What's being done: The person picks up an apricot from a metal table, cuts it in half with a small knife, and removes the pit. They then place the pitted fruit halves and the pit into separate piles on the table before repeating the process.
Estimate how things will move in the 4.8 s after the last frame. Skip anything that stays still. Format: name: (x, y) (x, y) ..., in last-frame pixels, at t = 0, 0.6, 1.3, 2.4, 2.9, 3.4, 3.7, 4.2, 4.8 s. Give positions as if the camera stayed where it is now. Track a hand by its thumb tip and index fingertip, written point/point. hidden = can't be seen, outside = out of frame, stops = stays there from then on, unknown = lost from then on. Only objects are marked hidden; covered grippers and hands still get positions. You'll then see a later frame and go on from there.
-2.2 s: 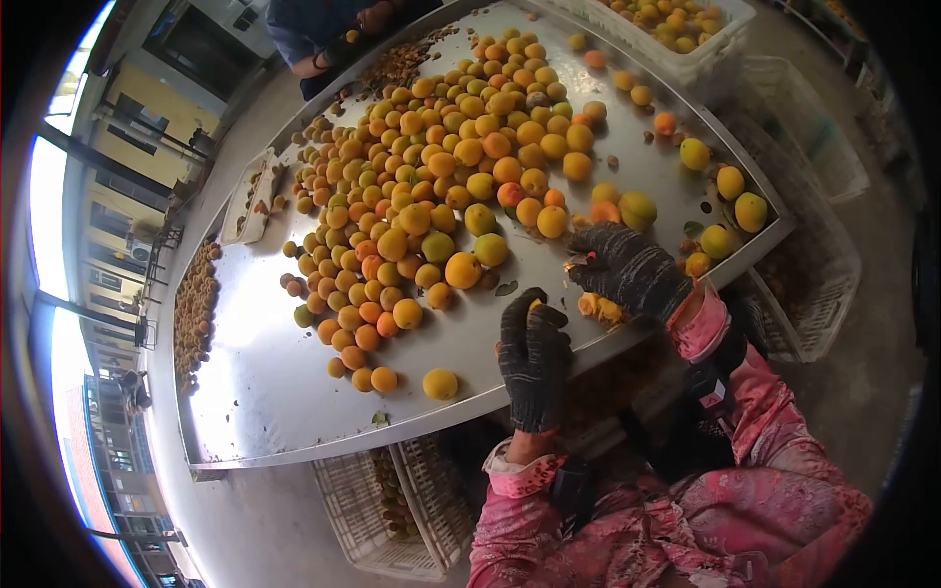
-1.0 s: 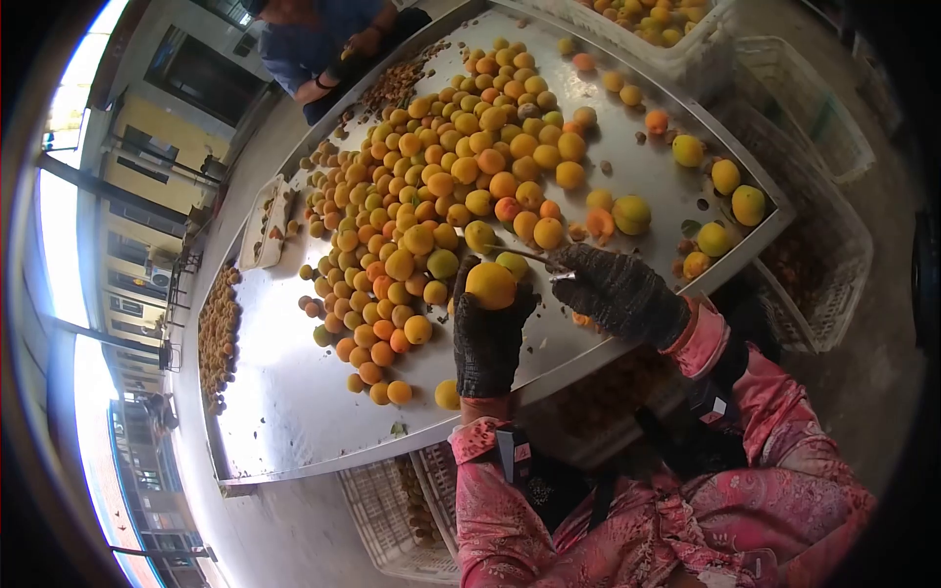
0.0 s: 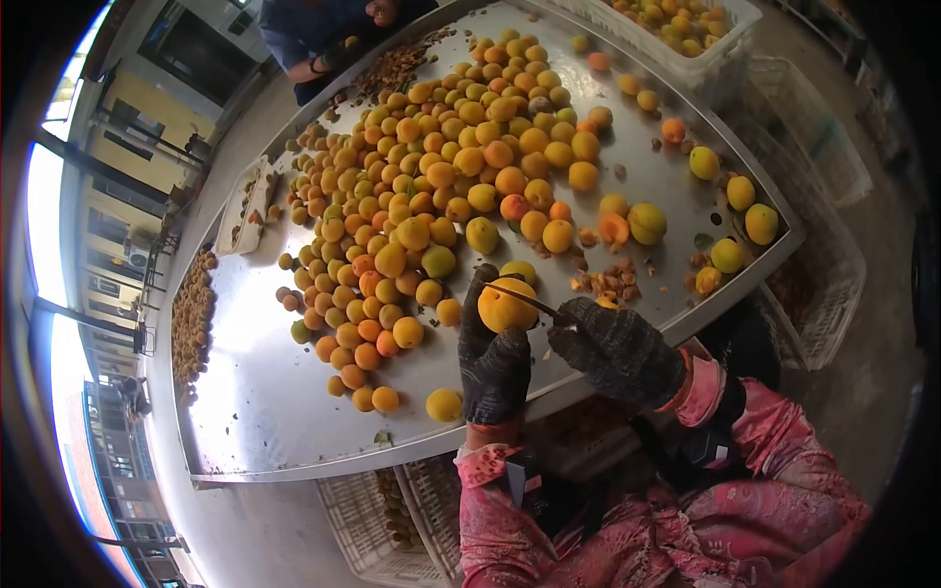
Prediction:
small curved knife with red handle: (544, 307) (561, 306) (551, 312) (540, 340) (549, 338) (561, 352) (557, 350) (551, 348) (559, 369)
large yellow-orange apricot: (507, 306) (516, 317) (531, 315) (521, 354) (532, 350) (543, 349) (544, 350) (534, 351) (561, 396)
left hand: (515, 331)/(489, 276) (539, 346)/(501, 283) (549, 344)/(520, 285) (494, 369)/(525, 322) (498, 362)/(520, 330) (537, 353)/(538, 322) (520, 347)/(534, 329) (535, 350)/(535, 331) (531, 368)/(555, 352)
right hand: (573, 352)/(554, 331) (579, 353)/(562, 332) (587, 364)/(558, 339) (576, 401)/(548, 371) (574, 399)/(552, 368) (588, 394)/(573, 366) (569, 409)/(558, 376) (581, 396)/(550, 373) (562, 431)/(547, 362)

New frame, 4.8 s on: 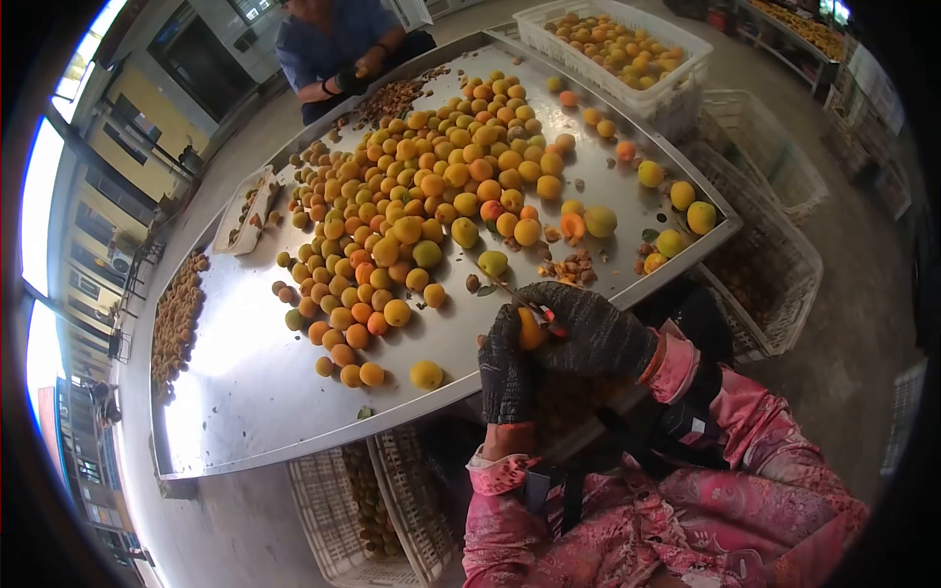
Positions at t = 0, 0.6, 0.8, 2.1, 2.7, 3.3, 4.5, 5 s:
small curved knife with red handle: (526, 304) (596, 282) (593, 286) (622, 217) (588, 183) (544, 231) (524, 220) (513, 264)
large yellow-orange apricot: (529, 326) (509, 346) (540, 375) (510, 297) (513, 301) (524, 311) (506, 295) (511, 294)
left hand: (504, 311)/(524, 306) (491, 337)/(531, 335) (521, 359)/(539, 351) (520, 300)/(499, 273) (532, 302)/(511, 287) (543, 303)/(516, 274) (474, 275)/(500, 273) (486, 284)/(505, 274)
right hand: (532, 359)/(517, 299) (568, 338)/(558, 301) (584, 339)/(562, 299) (591, 236)/(572, 225) (551, 189)/(539, 178) (505, 242)/(497, 224) (517, 234)/(510, 215) (529, 284)/(517, 258)

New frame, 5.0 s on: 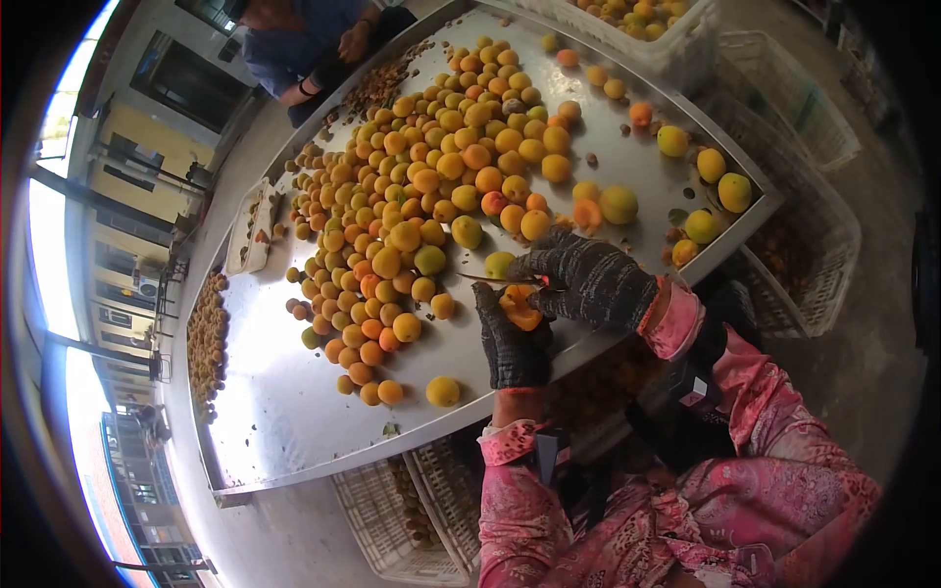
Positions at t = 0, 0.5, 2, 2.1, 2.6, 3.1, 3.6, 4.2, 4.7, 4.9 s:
small curved knife with red handle: (516, 281) (534, 253) (519, 276) (520, 279) (524, 283) (534, 291) (529, 286) (515, 282) (503, 297) (517, 309)
large yellow-orange apricot: (520, 307) (528, 346) hidden hidden hidden hidden hidden hidden hidden hidden
green-yellow apricot: (500, 266) (500, 266) (493, 283) (493, 286) (499, 290) (509, 296) (499, 291) (493, 288) (485, 306) (490, 317)
left hand: (491, 300)/(512, 284) (533, 336)/(527, 315) (499, 283)/(492, 261) (494, 284)/(489, 259) (513, 302)/(502, 264) (529, 304)/(520, 272) (500, 307)/(504, 278) (496, 299)/(500, 276) (455, 313)/(496, 297) (485, 323)/(502, 316)
right hand: (536, 302)/(519, 273) (543, 280)/(541, 251) (553, 311)/(530, 293) (549, 314)/(530, 294) (558, 316)/(538, 302) (560, 324)/(553, 302) (574, 325)/(543, 311) (542, 332)/(514, 308) (535, 334)/(522, 312) (551, 346)/(529, 328)

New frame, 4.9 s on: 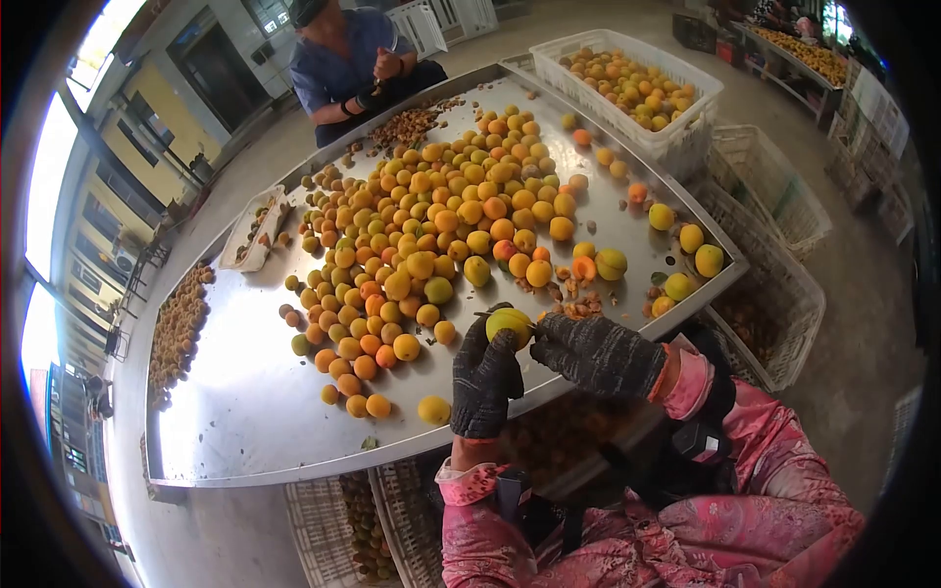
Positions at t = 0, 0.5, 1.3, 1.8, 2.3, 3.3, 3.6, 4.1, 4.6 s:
small curved knife with red handle: (529, 326) (530, 330) (531, 331) (531, 331) (525, 326) (618, 244) (588, 234) (587, 231) (579, 254)
green-yellow apricot: (509, 328) (511, 330) (507, 319) (502, 323) (530, 347) (511, 338) (515, 336) stops
left hand: (505, 331)/(515, 332) (509, 332)/(516, 324) (497, 320)/(515, 322) (499, 326)/(510, 324) (519, 346)/(524, 338) (480, 323)/(519, 319) (483, 323)/(520, 321) (499, 324)/(514, 320) (533, 335)/(507, 323)
right hand: (555, 360)/(538, 344) (550, 361)/(539, 343) (547, 363)/(535, 340) (546, 362)/(536, 350) (532, 379)/(525, 328) (589, 271)/(576, 266) (545, 256)/(539, 238) (551, 241)/(550, 232) (534, 258)/(543, 243)

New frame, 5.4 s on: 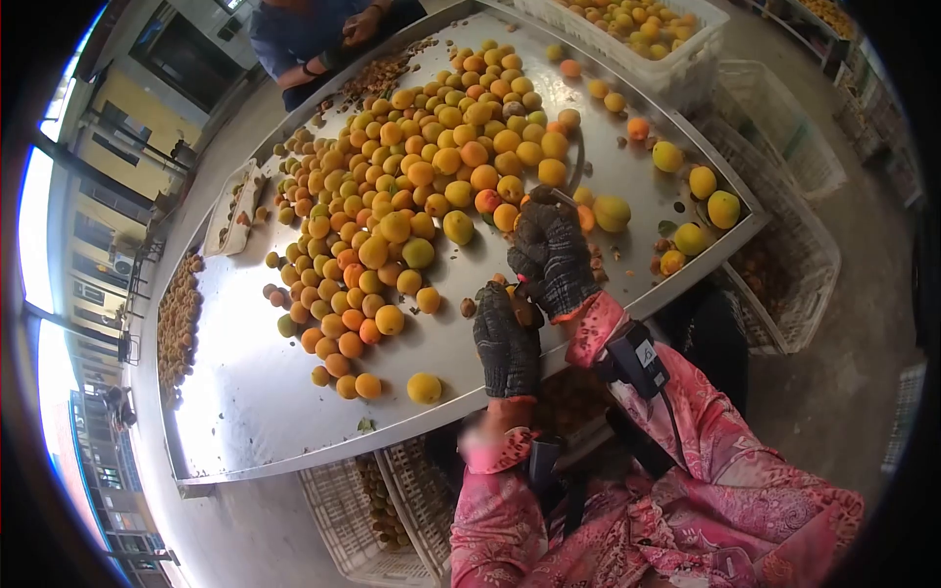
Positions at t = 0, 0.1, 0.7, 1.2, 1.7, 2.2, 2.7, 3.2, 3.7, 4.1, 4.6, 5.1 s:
small curved knife with red handle: (568, 193) (557, 186) (541, 187) (530, 191) (523, 211) (558, 165) (484, 211) (575, 160) (631, 173) (602, 152) (534, 162) (559, 174)
green-yellow apricot: (520, 307) (522, 307) (519, 313) (524, 314) (520, 309) (499, 308) (622, 370) (580, 398) (496, 333) (508, 283) (512, 305) (490, 292)
left hand: (526, 301)/(503, 287) (530, 304)/(508, 290) (535, 311)/(515, 291) (537, 311)/(522, 286) (535, 296)/(526, 278) (472, 291)/(511, 288) (616, 390)/(617, 340) (541, 407)/(571, 352) (440, 322)/(500, 300) (462, 269)/(510, 259) (526, 297)/(505, 273) (453, 282)/(491, 276)
right hand: (533, 206)/(535, 203) (528, 211)/(525, 207) (499, 225)/(495, 217) (501, 229)/(496, 222) (486, 242)/(484, 231) (533, 187)/(534, 179) (495, 225)/(492, 203) (533, 179)/(537, 185) (589, 176)/(589, 192) (553, 163)/(543, 148) (506, 190)/(498, 184) (506, 200)/(496, 185)

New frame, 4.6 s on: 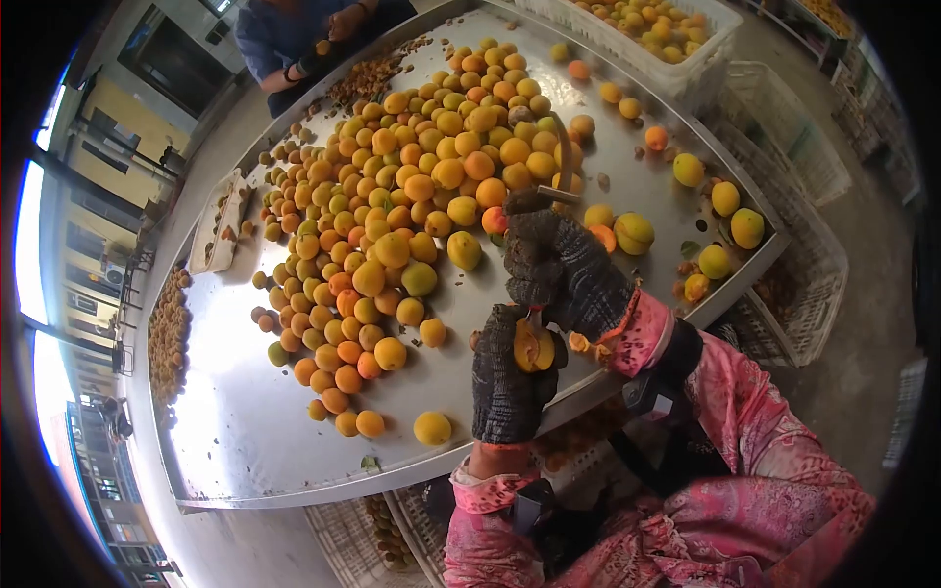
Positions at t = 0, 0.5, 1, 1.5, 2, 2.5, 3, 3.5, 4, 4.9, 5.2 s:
small curved knife with red handle: (563, 185) (599, 204) (554, 222) (545, 328) (567, 207) (540, 281) (495, 324) (491, 313) (504, 303) (500, 326) (512, 272)
green-yellow apricot: (534, 347) (509, 334) (534, 346) (536, 348) (538, 350) (523, 339) (509, 329) (510, 332) (512, 336) (490, 334) (475, 334)
left hand: (548, 337)/(525, 312) (467, 325)/(509, 313) (549, 344)/(527, 317) (562, 354)/(557, 330) (563, 340)/(549, 323) (503, 318)/(496, 302) (503, 323)/(484, 307) (495, 328)/(505, 315) (533, 352)/(506, 310) (453, 321)/(483, 310) (441, 327)/(485, 311)
right hand: (531, 219)/(519, 211) (535, 236)/(521, 216) (519, 246)/(497, 241) (503, 359)/(488, 333) (538, 250)/(508, 252) (479, 342)/(465, 315) (513, 360)/(489, 304) (516, 355)/(501, 309) (518, 359)/(511, 320) (509, 358)/(508, 319) (525, 331)/(530, 273)

